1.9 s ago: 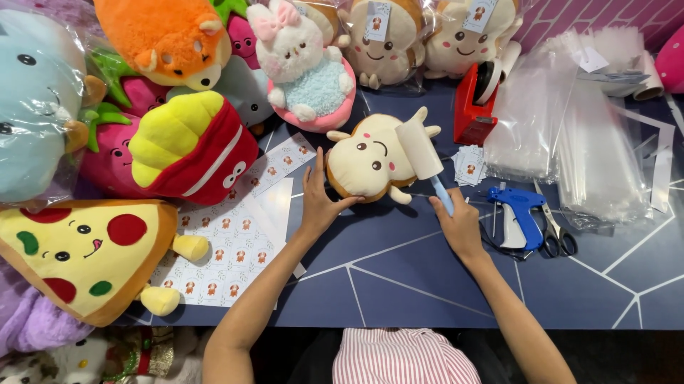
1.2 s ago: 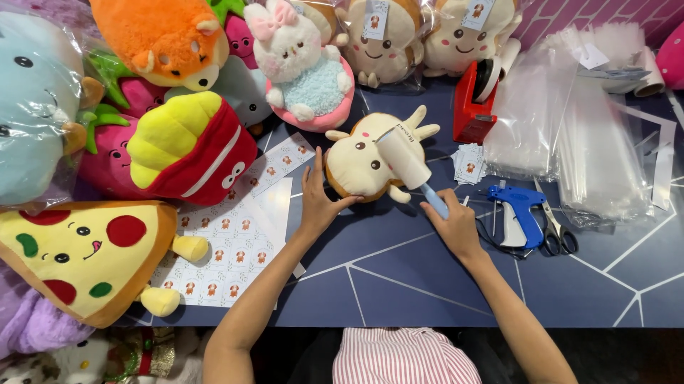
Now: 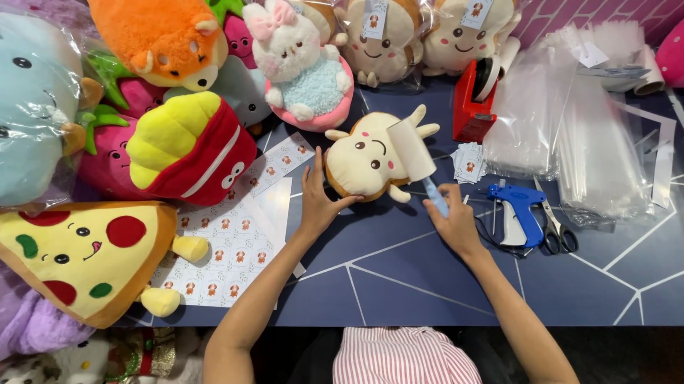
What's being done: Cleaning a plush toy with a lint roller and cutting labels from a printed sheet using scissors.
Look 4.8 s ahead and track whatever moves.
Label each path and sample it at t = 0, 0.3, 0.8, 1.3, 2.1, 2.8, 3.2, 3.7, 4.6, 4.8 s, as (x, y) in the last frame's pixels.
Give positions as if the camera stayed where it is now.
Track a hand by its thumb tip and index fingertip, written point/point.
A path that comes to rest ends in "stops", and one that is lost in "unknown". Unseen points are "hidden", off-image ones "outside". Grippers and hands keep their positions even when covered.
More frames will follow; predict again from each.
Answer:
lint roller with blue handle: (421, 167) (398, 185) (396, 189) (422, 167) (412, 173) (415, 170) (429, 160) (401, 183) (427, 164) (420, 170)
right hand: (426, 202)/(438, 193) (416, 211)/(421, 205) (415, 211)/(422, 203) (427, 200)/(442, 193) (428, 201)/(437, 196) (433, 198)/(435, 199) (434, 194)/(443, 192) (420, 205)/(428, 199) (432, 194)/(436, 195) (428, 199)/(435, 195)

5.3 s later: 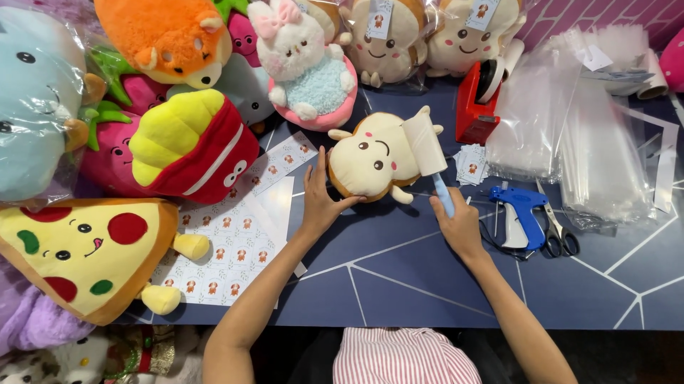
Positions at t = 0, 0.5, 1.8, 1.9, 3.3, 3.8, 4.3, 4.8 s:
toast-shaped plush toy: (376, 157) (378, 158) (384, 166) (385, 166) (384, 169) (413, 139) (420, 77) (416, 56)
lint roller with blue handle: (433, 166) (412, 177) (472, 161) (458, 171) (439, 177) stops
left hand: (365, 200)/(319, 147) (366, 200)/(319, 146) (344, 178)/(315, 151) (351, 184)/(318, 156) (360, 189)/(325, 161) (370, 165)/(345, 114) (368, 76)/(358, 46) (381, 47)/(384, 27)
right hand: (434, 196)/(437, 197) (425, 202)/(431, 200) (474, 194)/(478, 176) (464, 199)/(464, 178) (439, 139)/(442, 117) (444, 125)/(459, 99) (442, 112)/(455, 99) (410, 103)/(429, 91)

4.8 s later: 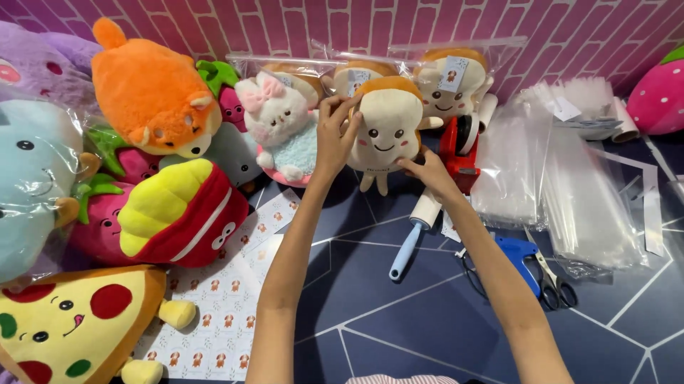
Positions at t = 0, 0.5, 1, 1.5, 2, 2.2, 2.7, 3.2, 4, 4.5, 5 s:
toast-shaped plush toy: (387, 126) (384, 117) (379, 128) (378, 145) stops
strip of printed labels: (267, 221) (267, 221) (267, 221) (267, 221) (290, 212) (306, 222) (309, 225) (318, 203) (365, 208) (383, 208) (397, 186)
left hand: (359, 112)/(360, 94) (353, 110)/(359, 87) (347, 117)/(356, 96) (331, 178)/(334, 152) (304, 242)/(302, 224) (302, 241)/(313, 227) (311, 250)/(295, 213) (312, 215)/(311, 207) (354, 213)/(355, 193) (343, 222)/(345, 198) (336, 195)/(332, 188)
right hand: (391, 158)/(411, 144) (389, 148)/(415, 132) (392, 155)/(416, 145) (434, 167)/(445, 142) (382, 251)/(376, 233) (386, 257)/(379, 239) (412, 247)/(406, 233) (427, 237)/(420, 224) (415, 223)/(410, 205) (425, 204)/(421, 199) (443, 199)/(442, 194)

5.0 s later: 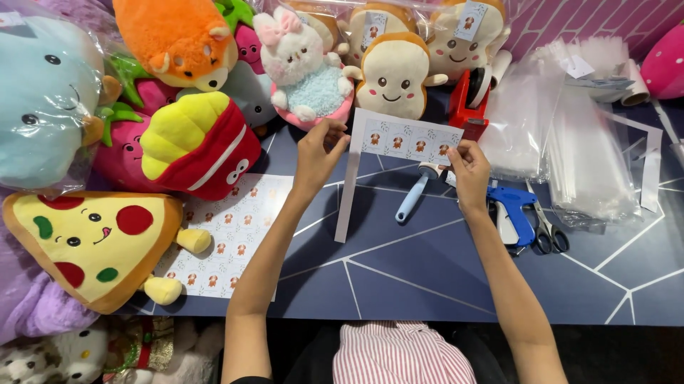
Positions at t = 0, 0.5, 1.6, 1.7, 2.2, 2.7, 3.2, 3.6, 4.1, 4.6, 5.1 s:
strip of printed labels: (406, 140) (391, 145) (367, 153) (370, 154) (371, 153) (367, 148) (354, 125) (350, 124) (365, 137) stops
black-handled scissors: (545, 226) (545, 226) (545, 226) (545, 226) (547, 227) (569, 257) (439, 203) (386, 189) (391, 181) stops
left hand: (350, 138)/(346, 130) (406, 178)/(408, 177) (384, 170)/(381, 171) (385, 171)/(385, 173) (385, 170)/(386, 171) (381, 165)/(380, 165) (381, 139)/(377, 147) (376, 137)/(373, 143) (386, 156)/(381, 163) stops
right hand: (452, 149)/(451, 144) (433, 155)/(433, 151) (532, 194)/(524, 190) (554, 210)/(545, 204) (550, 241)/(559, 248) (578, 269)/(573, 273) (411, 230)/(413, 218) (367, 206)/(368, 203) (372, 191)/(376, 193) stops

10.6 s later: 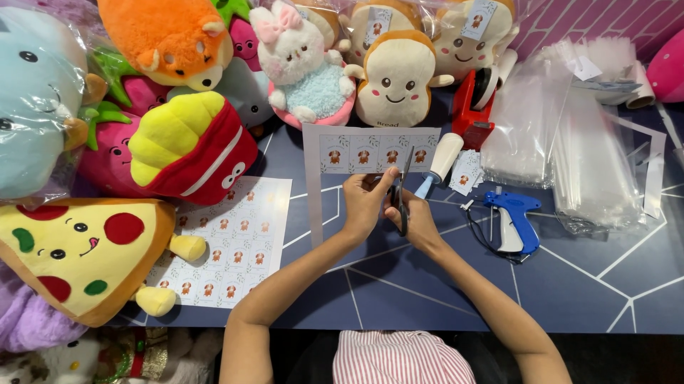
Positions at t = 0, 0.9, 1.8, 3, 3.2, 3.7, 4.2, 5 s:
right hand: (379, 208)/(384, 210) (381, 206)/(385, 213) (381, 203)/(387, 215) (383, 200)/(390, 221) stops

